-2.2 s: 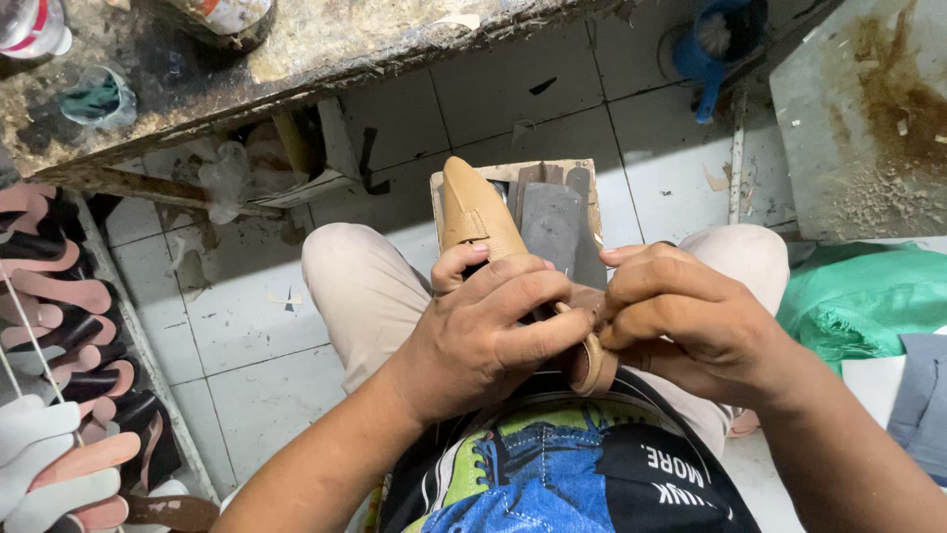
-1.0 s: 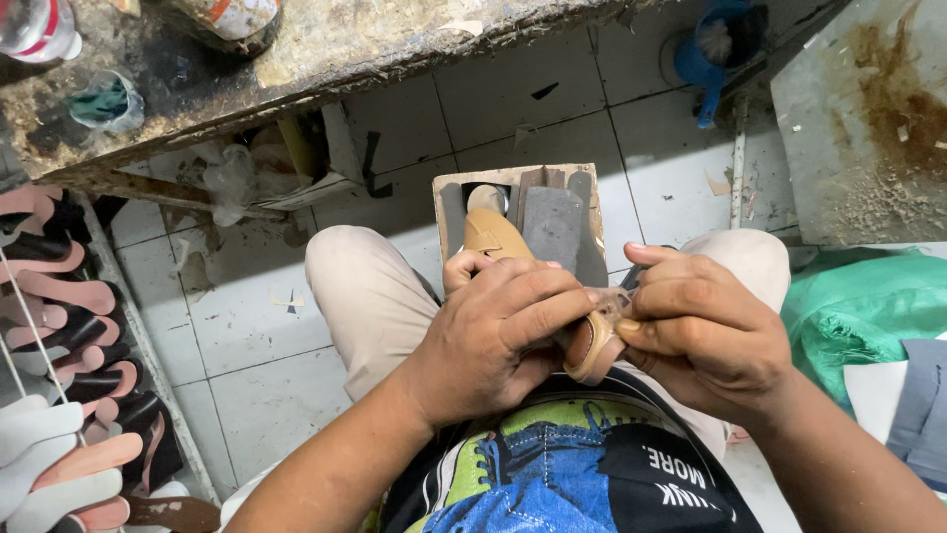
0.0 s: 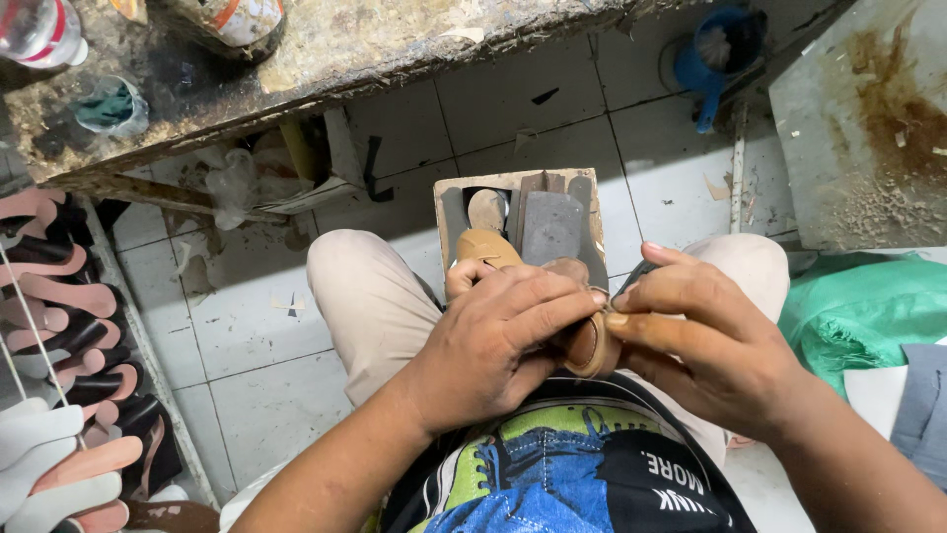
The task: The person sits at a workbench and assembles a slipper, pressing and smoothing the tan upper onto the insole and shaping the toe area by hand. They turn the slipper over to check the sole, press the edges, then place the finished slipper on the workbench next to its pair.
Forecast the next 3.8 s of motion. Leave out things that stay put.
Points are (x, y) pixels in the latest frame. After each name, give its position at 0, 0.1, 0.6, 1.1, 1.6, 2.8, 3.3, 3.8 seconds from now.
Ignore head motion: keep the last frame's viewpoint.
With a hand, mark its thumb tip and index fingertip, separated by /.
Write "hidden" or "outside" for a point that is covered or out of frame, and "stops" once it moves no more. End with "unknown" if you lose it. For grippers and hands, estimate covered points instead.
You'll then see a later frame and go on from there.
tan slipper: (518, 284) (515, 282) (570, 330) (472, 265) (479, 269) (552, 274) (627, 285) (637, 306)
pinkish-brown rubber sole: (586, 299) (584, 300) (610, 326) (557, 249) (556, 254) (544, 228) (617, 238) (602, 270)
left hand: (551, 357)/(597, 297) (551, 361)/(595, 302) (570, 363)/(592, 286) (558, 313)/(589, 269) (563, 319)/(586, 282) (568, 275)/(545, 248) (622, 288)/(608, 273) (601, 273)/(600, 251)
right hand: (611, 354)/(614, 322) (616, 362)/(613, 327) (616, 329)/(635, 330) (633, 315)/(653, 275) (634, 304)/(654, 281) (605, 312)/(608, 280) (588, 311)/(614, 205) (634, 329)/(632, 205)

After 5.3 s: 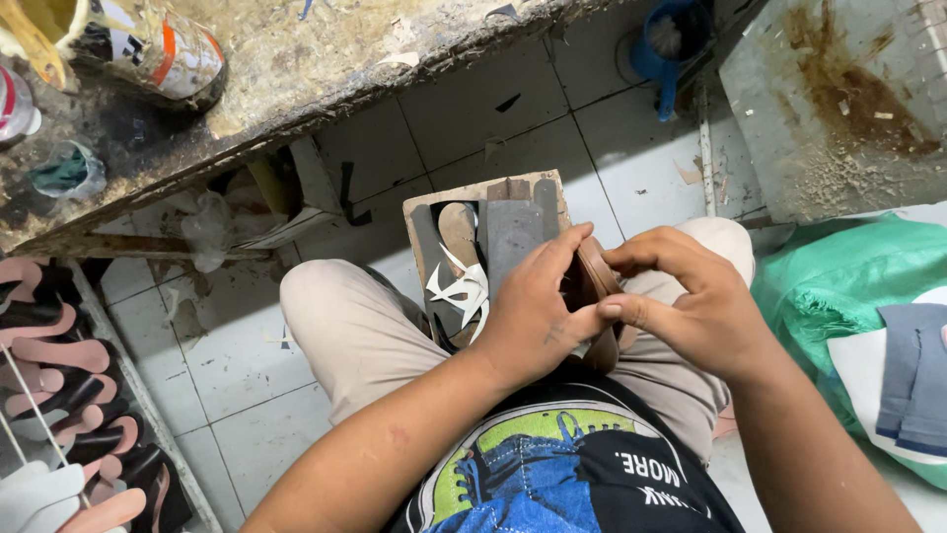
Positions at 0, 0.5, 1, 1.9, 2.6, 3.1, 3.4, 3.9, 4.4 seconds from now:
tan slipper: (595, 308) (590, 303) (574, 280) (565, 280) (600, 328) (637, 302) (641, 324) (642, 328) (620, 309)
pinkish-brown rubber sole: (604, 278) (601, 266) (600, 255) (595, 253) (587, 301) (565, 273) (577, 300) (584, 303) (578, 286)
left hand: (616, 307)/(588, 222) (612, 305)/(584, 225) (605, 298)/(579, 213) (607, 281)/(557, 190) (584, 341)/(601, 258) (582, 327)/(577, 228) (579, 334)/(574, 274) (571, 322)/(555, 304) (575, 300)/(573, 291)
right hand: (612, 305)/(612, 264) (616, 268)/(612, 259) (619, 277)/(611, 255) (604, 302)/(610, 254) (596, 258)/(574, 257) (633, 356)/(615, 229) (624, 366)/(641, 257) (623, 368)/(626, 262) (619, 336)/(622, 267)

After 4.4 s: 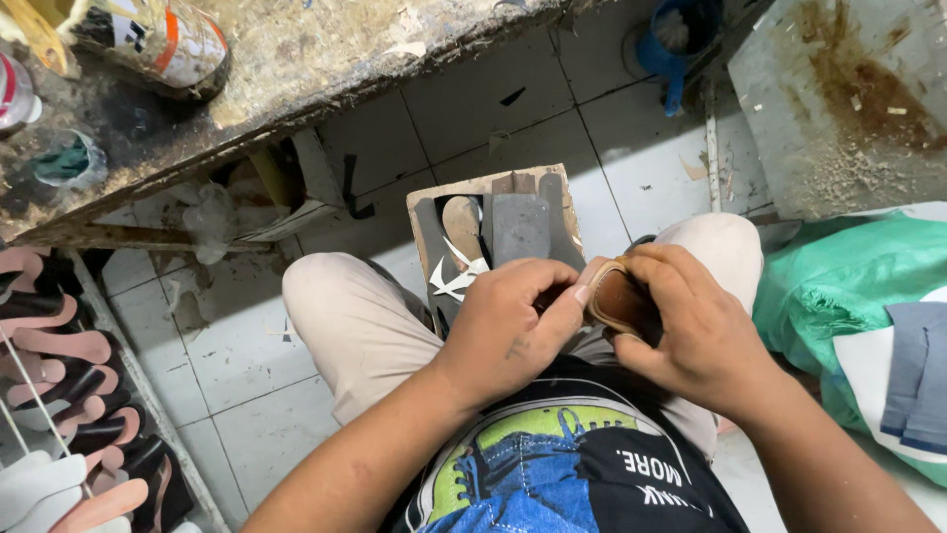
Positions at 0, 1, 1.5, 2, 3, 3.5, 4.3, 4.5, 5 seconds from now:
tan slipper: (627, 305) (589, 268) (600, 317) (666, 304) (734, 288) (735, 285) (699, 284) (681, 273) (695, 286)
pinkish-brown rubber sole: (586, 281) (606, 218) (629, 244) (734, 313) (792, 272) (788, 264) (757, 280) (761, 249) (766, 234)
left hand: (583, 296)/(581, 286) (613, 299)/(595, 235) (629, 300)/(630, 236) (734, 278)/(717, 231) (791, 319)/(761, 250) (775, 320)/(758, 253) (724, 315)/(691, 266) (716, 293)/(682, 246) (747, 257)/(764, 177)
right hand: (626, 332)/(630, 262) (579, 304)/(644, 222) (629, 372)/(673, 211) (695, 368)/(722, 256) (795, 279)/(797, 260) (809, 264)/(792, 258) (782, 271)/(772, 259) (750, 276)/(760, 242) (759, 254)/(774, 236)

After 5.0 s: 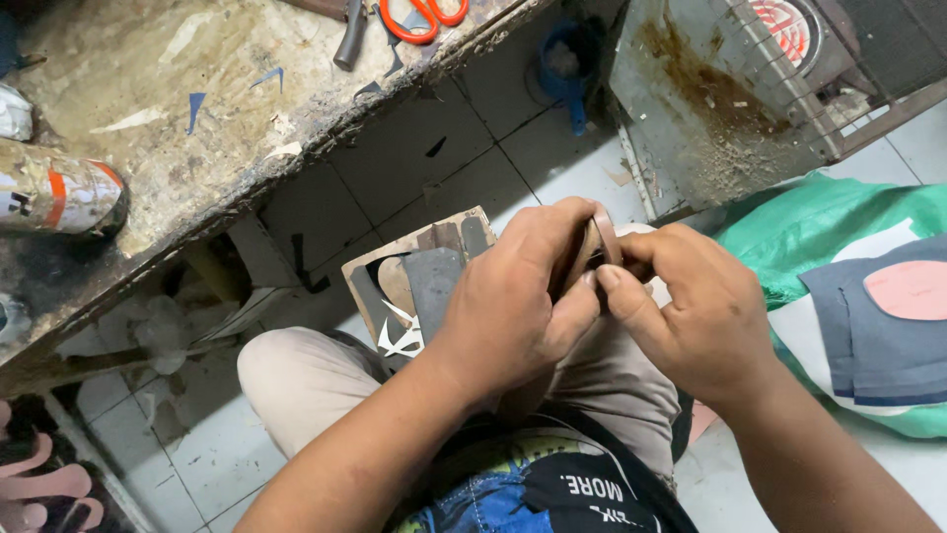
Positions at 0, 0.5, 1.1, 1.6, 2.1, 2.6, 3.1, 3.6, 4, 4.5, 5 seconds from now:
tan slipper: (555, 318) (546, 328) (553, 304) (554, 289) (551, 316) (534, 328) (524, 344) (466, 324) (459, 341) (449, 353) (443, 375)
pinkish-brown rubber sole: (613, 255) (610, 260) (602, 256) (600, 267) (599, 299) (579, 312) (567, 316) (507, 310) (500, 329) (495, 336) (489, 353)
left hand: (594, 282)/(585, 211) (597, 264)/(589, 222) (593, 259)/(577, 221) (585, 275)/(573, 241) (585, 308)/(573, 278) (564, 320)/(549, 289) (565, 353)/(531, 291) (485, 328)/(475, 261) (472, 343)/(471, 287) (461, 344)/(457, 298) (459, 369)/(449, 335)
right hand: (610, 275)/(621, 254) (619, 274)/(618, 263) (617, 277)/(608, 251) (623, 278)/(614, 253) (624, 314)/(671, 253) (595, 333)/(627, 272) (604, 338)/(622, 287) (505, 346)/(515, 314) (512, 348)/(509, 335) (514, 359)/(507, 343) (506, 364)/(506, 356)

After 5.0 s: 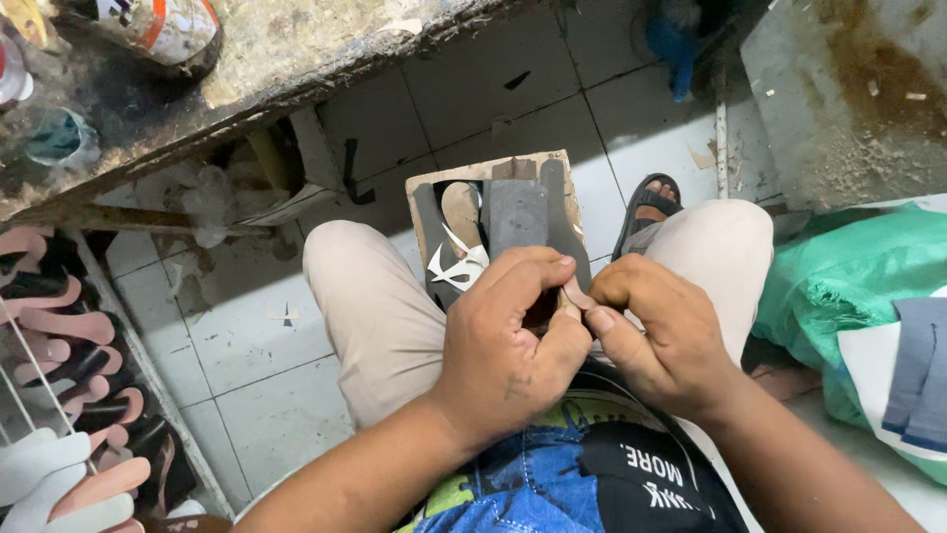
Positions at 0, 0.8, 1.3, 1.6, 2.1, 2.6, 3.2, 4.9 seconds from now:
tan slipper: (547, 308) (529, 320) (500, 271) (500, 275) (497, 280) (502, 276) (496, 284) (426, 278)
pinkish-brown rubber sole: (583, 299) (562, 315) (558, 303) (550, 293) (548, 297) (553, 292) (556, 307) hidden
left hand: (568, 305)/(565, 267) (551, 327)/(544, 292) (536, 311)/(534, 264) (540, 322)/(529, 289) (534, 315)/(526, 288) (545, 331)/(540, 311) (550, 346)/(530, 286) (380, 268)/(372, 248)
right hand: (600, 315)/(602, 306) (581, 336)/(575, 322) (558, 337)/(564, 299) (568, 328)/(568, 311) (561, 329)/(557, 308) (572, 325)/(567, 309) (570, 347)/(578, 316) unknown

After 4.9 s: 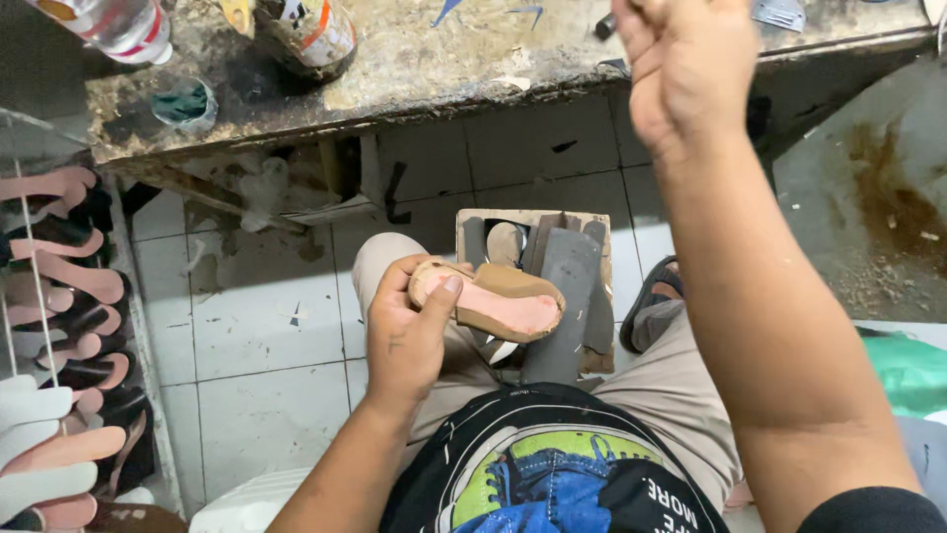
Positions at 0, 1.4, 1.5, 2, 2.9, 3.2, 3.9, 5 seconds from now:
tan slipper: (488, 299) (587, 300) (587, 292) (590, 311) (595, 313) (588, 299) (609, 311) (601, 285)
left hand: (450, 280)/(443, 262) (576, 280)/(562, 248) (593, 301)/(592, 280) (591, 330)/(606, 306) (593, 311)/(602, 309) (587, 300)/(589, 286) (622, 337)/(594, 308) (559, 261)/(549, 248)

